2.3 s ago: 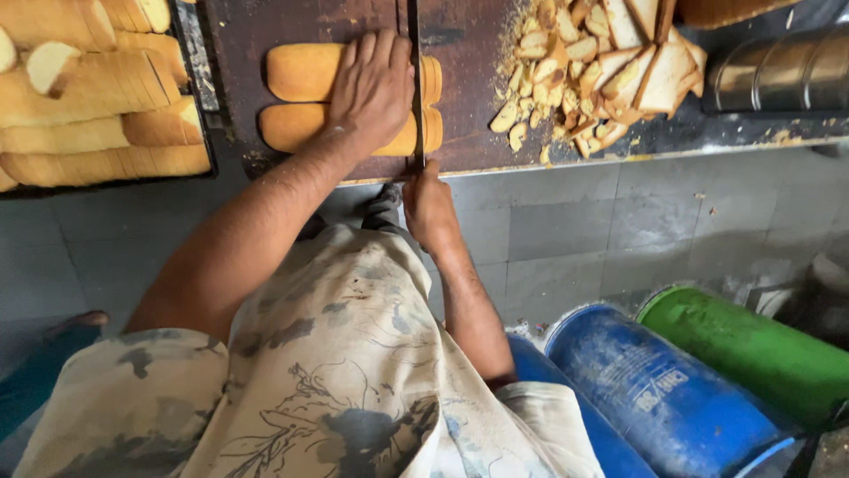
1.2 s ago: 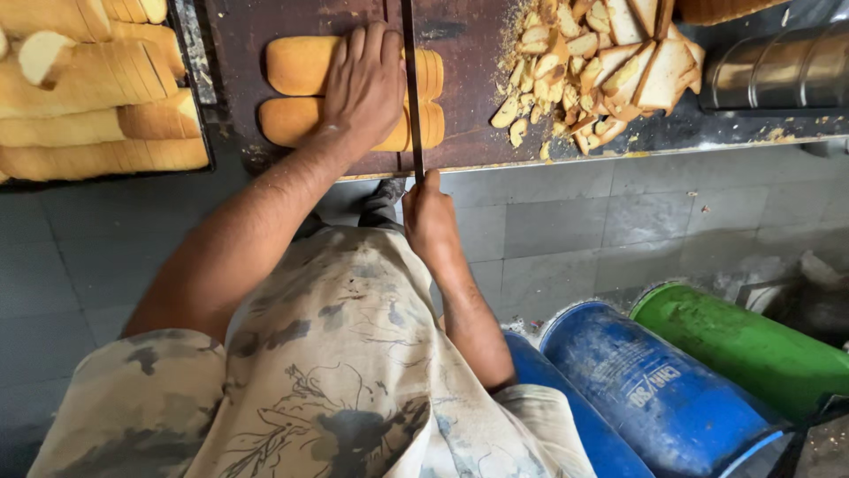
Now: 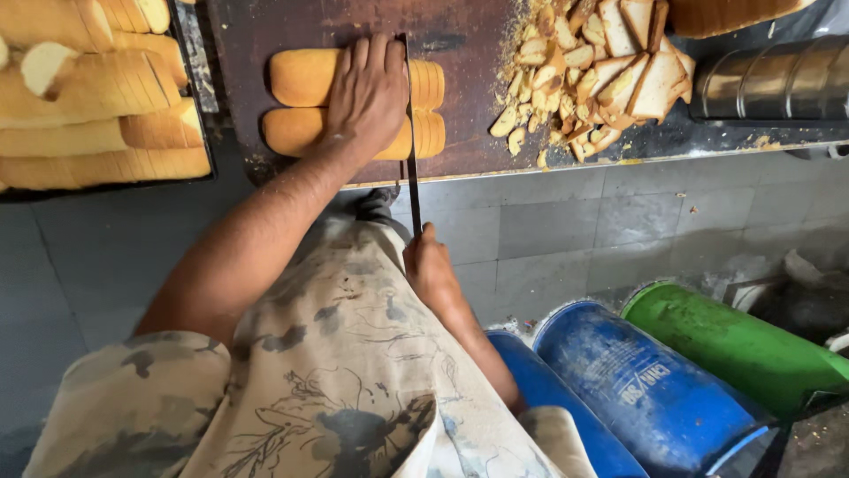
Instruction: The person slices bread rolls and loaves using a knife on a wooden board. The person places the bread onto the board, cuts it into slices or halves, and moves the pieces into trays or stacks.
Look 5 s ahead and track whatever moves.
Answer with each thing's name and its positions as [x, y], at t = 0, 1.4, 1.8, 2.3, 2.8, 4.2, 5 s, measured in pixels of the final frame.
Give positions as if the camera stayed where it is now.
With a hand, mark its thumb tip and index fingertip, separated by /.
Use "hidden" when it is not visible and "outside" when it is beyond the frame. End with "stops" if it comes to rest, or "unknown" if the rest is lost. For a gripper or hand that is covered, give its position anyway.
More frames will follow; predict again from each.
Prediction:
long dark bread knife: [411, 146] [401, 94] [421, 111] [407, 147] [405, 128] [411, 96] [411, 96]
right hand: [410, 244]/[420, 240] [397, 202]/[409, 195] [413, 212]/[425, 209] [402, 247]/[415, 238] [398, 227]/[410, 221] [400, 201]/[414, 194] [407, 198]/[419, 189]

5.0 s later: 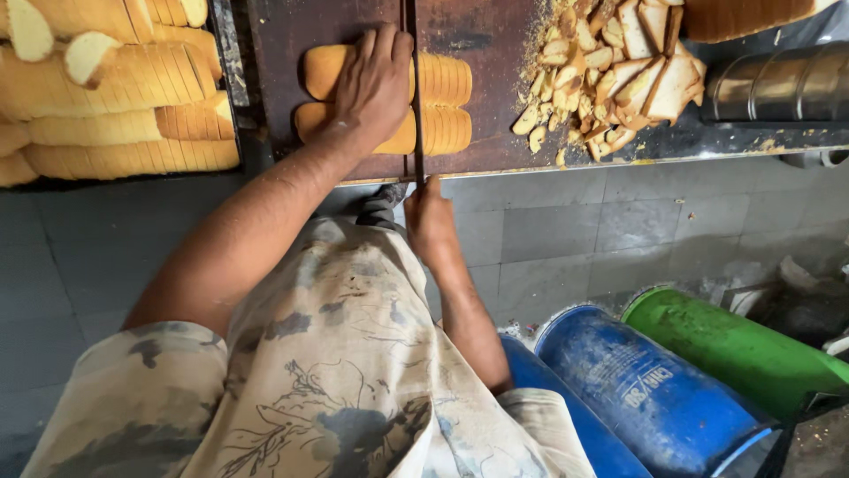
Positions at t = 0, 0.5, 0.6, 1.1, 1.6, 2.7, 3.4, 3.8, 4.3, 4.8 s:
long dark bread knife: [417, 96] [415, 133] [413, 99] [407, 93] [422, 90] [408, 100] [412, 101] [407, 85] [401, 110] [413, 93]
right hand: [411, 196]/[423, 187] [406, 236]/[419, 227] [403, 204]/[414, 192] [400, 195]/[412, 187] [414, 191]/[424, 188] [398, 207]/[409, 203] [404, 203]/[416, 199] [399, 188]/[411, 179] [397, 215]/[409, 209] [405, 195]/[419, 191]

